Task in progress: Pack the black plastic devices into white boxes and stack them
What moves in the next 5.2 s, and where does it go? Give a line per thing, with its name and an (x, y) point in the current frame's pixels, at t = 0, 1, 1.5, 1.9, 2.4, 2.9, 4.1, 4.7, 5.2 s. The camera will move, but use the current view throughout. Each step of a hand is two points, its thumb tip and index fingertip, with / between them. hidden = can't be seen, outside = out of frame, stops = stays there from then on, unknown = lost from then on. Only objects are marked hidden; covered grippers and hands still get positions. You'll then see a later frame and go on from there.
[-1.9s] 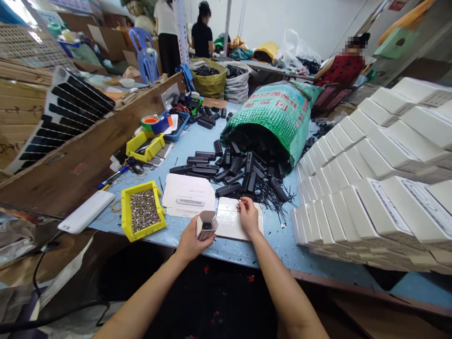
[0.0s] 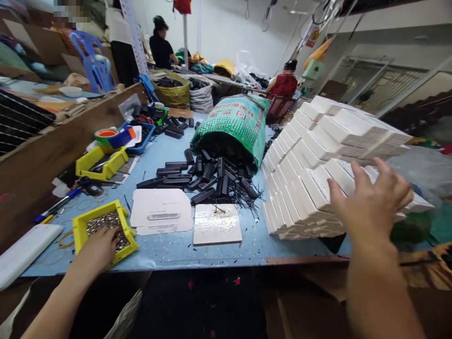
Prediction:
white cardboard box: (161, 208) (161, 208) (161, 208) (161, 208) (166, 204) (187, 246) (177, 232) (184, 233) (188, 233)
black plastic device: hidden (216, 211) (221, 222) (221, 223) (226, 221) (223, 220) (224, 222) hidden hidden
right hand: (322, 179)/(330, 168) (210, 203)/(212, 195) (234, 207)/(230, 210) (232, 208)/(230, 213) (224, 209)/(231, 204) (195, 249)/(199, 249) (221, 221)/(229, 208) (212, 202)/(216, 204) (194, 229)/(192, 225)

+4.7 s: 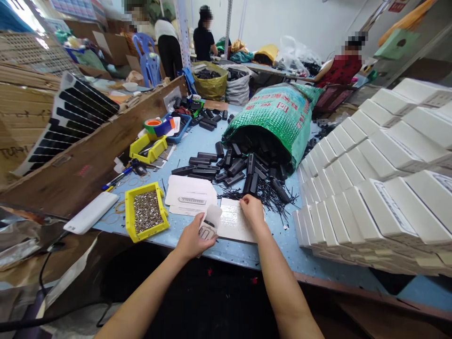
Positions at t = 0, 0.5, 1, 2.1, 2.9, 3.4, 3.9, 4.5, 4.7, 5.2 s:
white cardboard box: (209, 224) (213, 225) (215, 228) outside outside outside hidden hidden hidden hidden
black plastic device: hidden hidden hidden hidden hidden hidden hidden (239, 177) (246, 207) (252, 217)
left hand: (215, 237)/(208, 215) (217, 237)/(215, 219) (219, 236)/(210, 204) (432, 228)/(411, 191) outside/(422, 188) outside/(418, 182) (177, 202)/(176, 196) (148, 209)/(153, 204) (179, 214)/(179, 213) (224, 223)/(224, 224)
right hand: (239, 198)/(243, 202) (220, 222)/(218, 219) (218, 221)/(212, 216) outside outside outside (308, 245)/(298, 237) (238, 184)/(235, 174) (256, 200)/(249, 196) (261, 206)/(255, 204)

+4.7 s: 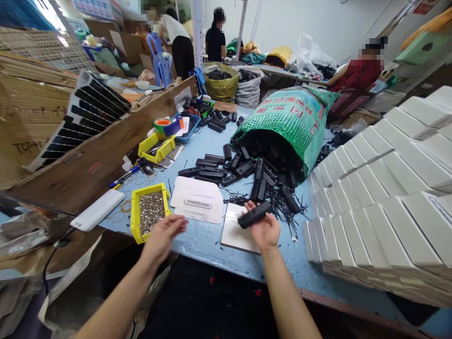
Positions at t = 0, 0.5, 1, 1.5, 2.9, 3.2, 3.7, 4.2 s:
white cardboard box: (197, 197) (197, 197) (197, 197) (201, 199) (216, 258) (215, 260) (214, 230) (215, 233)
black plastic device: (254, 215) (262, 229) (257, 230) (264, 231) (264, 234) (264, 234) (253, 230) (217, 234)
left hand: (184, 219)/(184, 217) (231, 232)/(231, 232) (236, 238)/(226, 237) (194, 216)/(200, 203) (234, 262)/(225, 215) (232, 259)/(227, 217) (206, 221)/(212, 220) (218, 244)/(210, 220)
right hand: (265, 209)/(257, 203) (273, 218)/(266, 215) (269, 220)/(262, 220) (259, 219)/(260, 217) (235, 250)/(224, 234) (233, 250)/(225, 232) (254, 234)/(267, 223) (251, 207)/(248, 209)

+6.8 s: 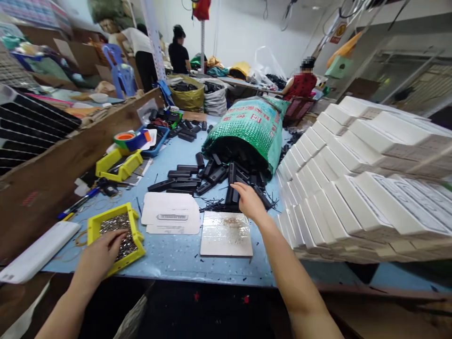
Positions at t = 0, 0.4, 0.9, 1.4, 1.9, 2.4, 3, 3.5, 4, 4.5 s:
white cardboard box: (170, 210) (170, 210) (170, 210) (170, 210) (180, 222) (176, 281) (192, 276) (180, 279) (190, 241) (182, 245)
black plastic device: hidden (230, 191) (231, 229) (240, 239) (229, 239) (230, 235) (230, 235) (231, 229) (216, 233) (185, 245)
left hand: (123, 234)/(125, 236) (159, 249)/(161, 245) (209, 241)/(204, 234) (195, 241)/(195, 224) (179, 233)/(183, 232) (190, 284)/(198, 268) (207, 281)/(203, 240) (194, 251)/(187, 226) (180, 237)/(184, 234) (191, 255)/(180, 232)

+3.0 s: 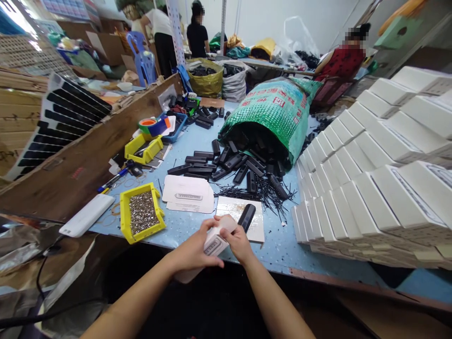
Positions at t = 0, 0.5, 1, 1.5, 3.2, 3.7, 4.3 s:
white cardboard box: (209, 248) (198, 249) (207, 218) (200, 221) outside hidden hidden
black plastic device: (246, 218) (247, 214) (232, 215) (202, 224) hidden hidden hidden
black plastic device: hidden hidden hidden hidden hidden (239, 174) (239, 210)
left hand: (221, 256)/(219, 220) (210, 229)/(204, 207) (198, 216)/(201, 214) (207, 233)/(197, 212) (146, 211)/(146, 218) (170, 217)/(168, 215) (222, 225)/(216, 221)
right hand: (222, 230)/(214, 218) (237, 232)/(224, 219) (221, 222)/(236, 209) (213, 181)/(210, 183) outside (240, 178)/(234, 172) (244, 197)/(247, 198)

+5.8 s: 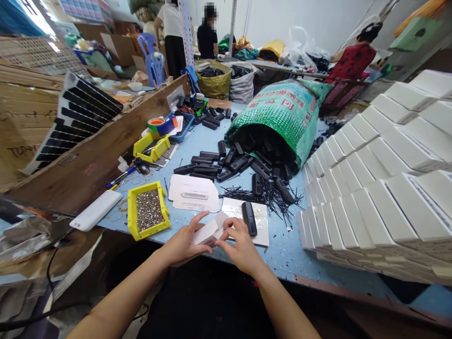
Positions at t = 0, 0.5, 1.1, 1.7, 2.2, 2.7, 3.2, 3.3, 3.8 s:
white cardboard box: (209, 232) (209, 247) (204, 218) (205, 219) (210, 223) (212, 215) outside outside hidden
black plastic device: (249, 218) (249, 218) (249, 218) (206, 219) hidden hidden hidden hidden hidden
left hand: (209, 249)/(211, 217) (224, 246)/(216, 204) (195, 211)/(200, 208) (211, 230)/(201, 208) (215, 234)/(213, 214) (220, 228)/(207, 203) (149, 209)/(152, 209) (151, 209)/(152, 213) (163, 210)/(163, 209)
right hand: (218, 239)/(222, 241) (221, 233)/(213, 222) (241, 222)/(250, 211) (221, 186)/(220, 186) (217, 214)/(215, 205) (207, 236)/(211, 212) outside outside (256, 187)/(260, 182)

